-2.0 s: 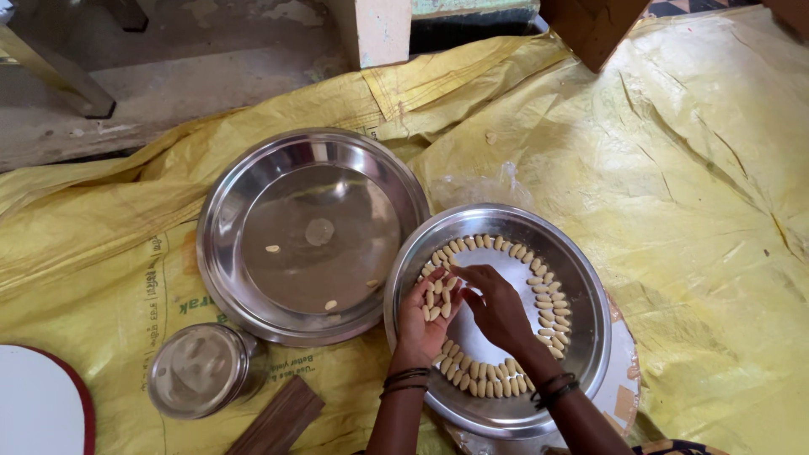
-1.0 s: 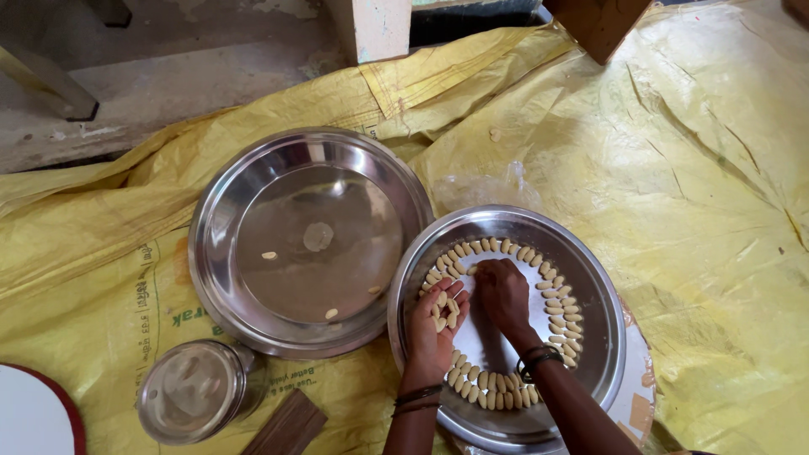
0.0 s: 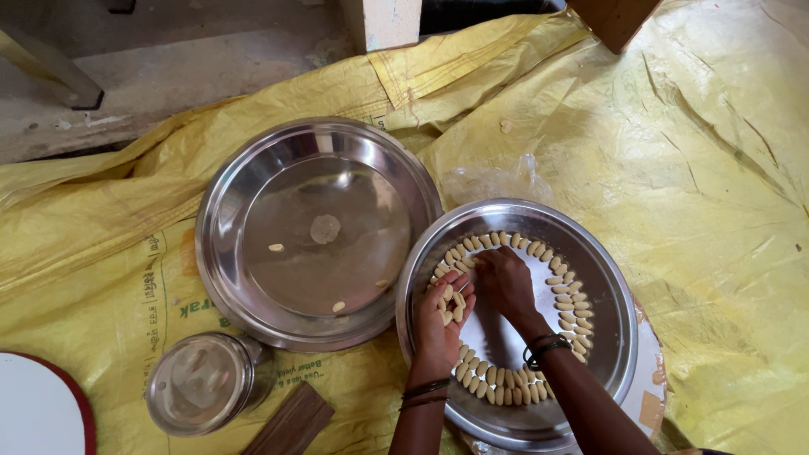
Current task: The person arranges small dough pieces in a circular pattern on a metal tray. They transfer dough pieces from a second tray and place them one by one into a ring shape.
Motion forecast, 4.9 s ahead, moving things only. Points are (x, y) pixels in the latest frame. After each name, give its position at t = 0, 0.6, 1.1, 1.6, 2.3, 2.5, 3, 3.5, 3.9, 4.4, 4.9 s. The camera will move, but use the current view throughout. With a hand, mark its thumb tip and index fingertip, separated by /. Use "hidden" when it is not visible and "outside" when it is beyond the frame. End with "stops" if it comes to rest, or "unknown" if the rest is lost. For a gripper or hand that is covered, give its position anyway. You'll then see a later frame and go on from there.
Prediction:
right hand: (481, 264)/(478, 256) (472, 272)/(466, 259) (470, 295)/(466, 282) (505, 268)/(508, 261) (491, 256)/(491, 251) (492, 261)/(493, 253) (484, 262)/(481, 247) (471, 287)/(468, 276) (504, 260)/(506, 254) (492, 255)/(494, 248) (492, 264)/(486, 249)

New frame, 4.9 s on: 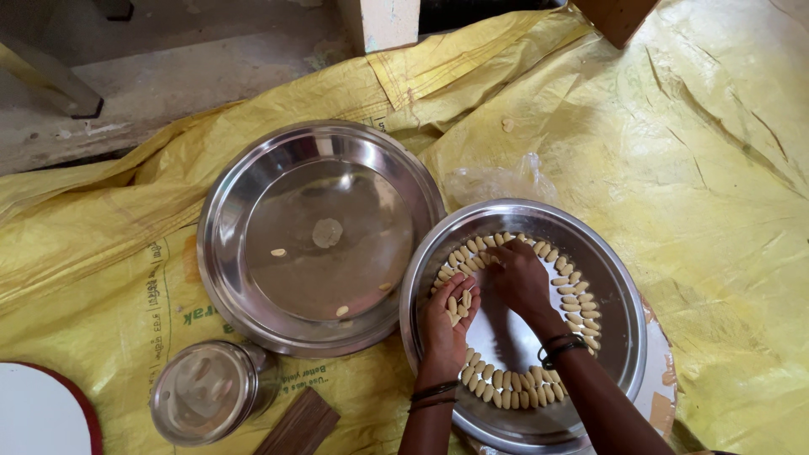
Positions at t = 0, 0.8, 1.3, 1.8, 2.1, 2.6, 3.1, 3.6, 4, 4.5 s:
right hand: (495, 266)/(489, 250) (478, 304)/(465, 282) (510, 257)/(511, 249) (509, 257)/(506, 249) (508, 258)/(506, 249) (473, 312)/(465, 293) (520, 257)/(525, 251) (510, 255)/(517, 246) (515, 257)/(518, 248) (472, 308)/(467, 295)

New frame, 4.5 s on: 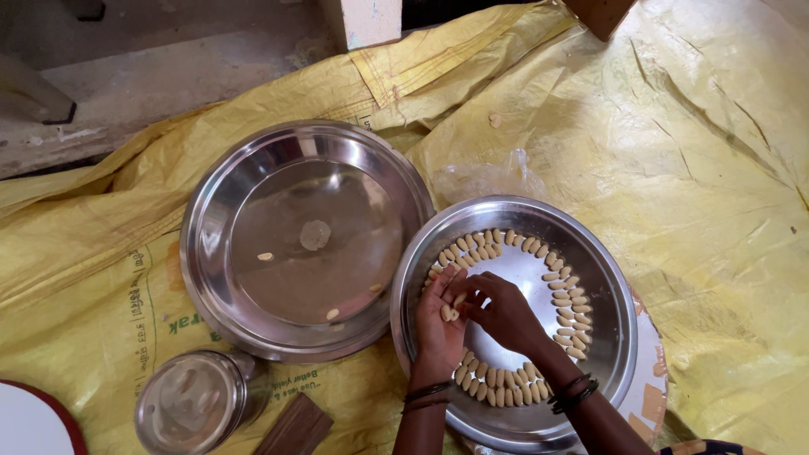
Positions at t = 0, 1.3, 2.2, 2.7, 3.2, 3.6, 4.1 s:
left hand: (432, 283)/(452, 267) (439, 281)/(455, 274) (443, 281)/(459, 268) (449, 285)/(466, 278) stops
right hand: (463, 308)/(458, 295) (510, 252)/(514, 246) (461, 318)/(461, 309) (494, 296)/(488, 291) (528, 266)/(531, 255) (519, 256)/(525, 248) (518, 253)/(526, 248)

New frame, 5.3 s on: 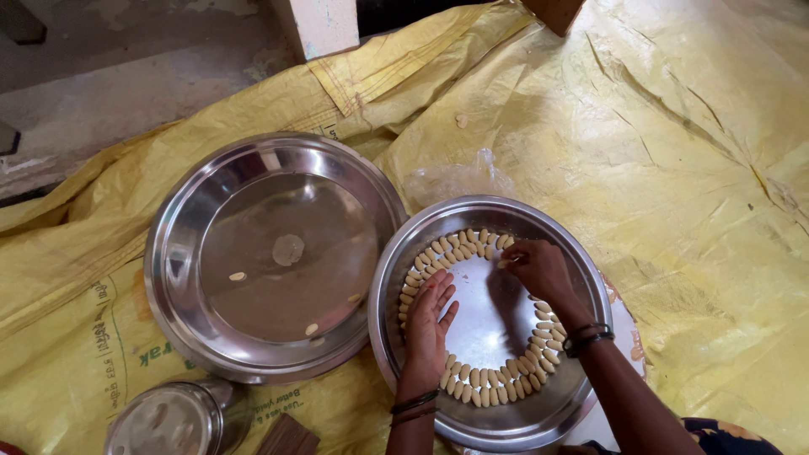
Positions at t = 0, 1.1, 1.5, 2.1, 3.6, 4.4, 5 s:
small oval dough piece: (236, 276) (236, 276) (236, 276) (236, 276) (364, 294) hidden hidden
small oval dough piece: (311, 329) hidden hidden hidden (340, 298) hidden hidden
left hand: (430, 285)/(442, 272) (268, 321)/(278, 295) (148, 409)/(156, 367) (193, 372)/(201, 354) (312, 300)/(324, 279) (434, 292)/(445, 283) (433, 290)/(445, 281)
right hand: (505, 267)/(503, 257) (381, 271)/(372, 264) (299, 328)/(306, 316) (256, 353)/(261, 349) (343, 300)/(332, 287) (515, 268)/(507, 261) (508, 261)/(507, 256)

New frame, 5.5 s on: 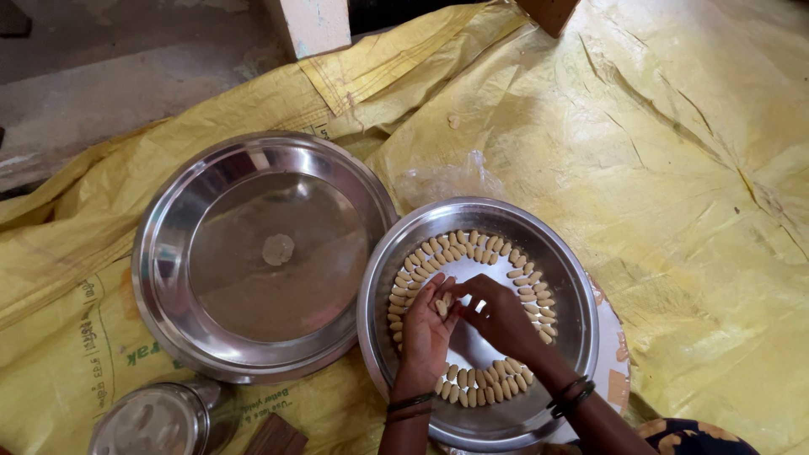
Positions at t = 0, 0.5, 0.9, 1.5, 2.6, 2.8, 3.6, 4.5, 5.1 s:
left hand: (427, 288)/(440, 276) (435, 291)/(452, 282) (435, 291)/(452, 282) (434, 290)/(449, 280) (439, 291)/(451, 284) stops
right hand: (463, 313)/(453, 292) (501, 272)/(501, 263) (504, 266)/(503, 261) (487, 282)/(486, 272) (512, 270)/(505, 263) (515, 268)/(510, 263) (518, 271)/(516, 269) (506, 267)/(509, 260) (507, 269)/(505, 261)

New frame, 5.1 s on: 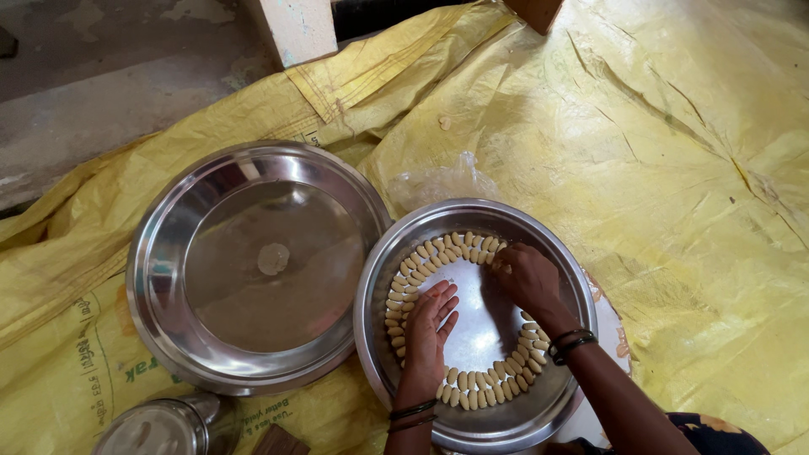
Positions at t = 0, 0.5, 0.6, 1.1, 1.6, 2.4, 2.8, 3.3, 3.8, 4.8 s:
steel tray with ring of dough pieces: (475, 325) (475, 325) (475, 325) (475, 325) (484, 327) (520, 377) (431, 364) (329, 344) (208, 375) (208, 375)
large steel tray with sticker mark: (264, 265) (264, 265) (264, 265) (264, 265) (270, 277) (235, 260) (147, 204) (203, 226) (306, 224) (611, 203)
left hand: (436, 294)/(447, 285) (435, 295)/(447, 286) (435, 295)/(446, 286) (435, 298)/(441, 284) (329, 364)/(279, 396) (259, 354)/(252, 357) (211, 354)/(192, 348) (247, 365)/(219, 360) (316, 350)/(312, 343) (471, 342)/(444, 306)
right hand: (500, 268)/(497, 260) (502, 264)/(496, 261) (500, 263)/(494, 260) (535, 258)/(537, 246) (566, 332)/(591, 315) (605, 371)/(593, 364) (530, 347)/(523, 339) (364, 311)/(361, 309) (429, 295)/(410, 298) (588, 254)/(585, 254)

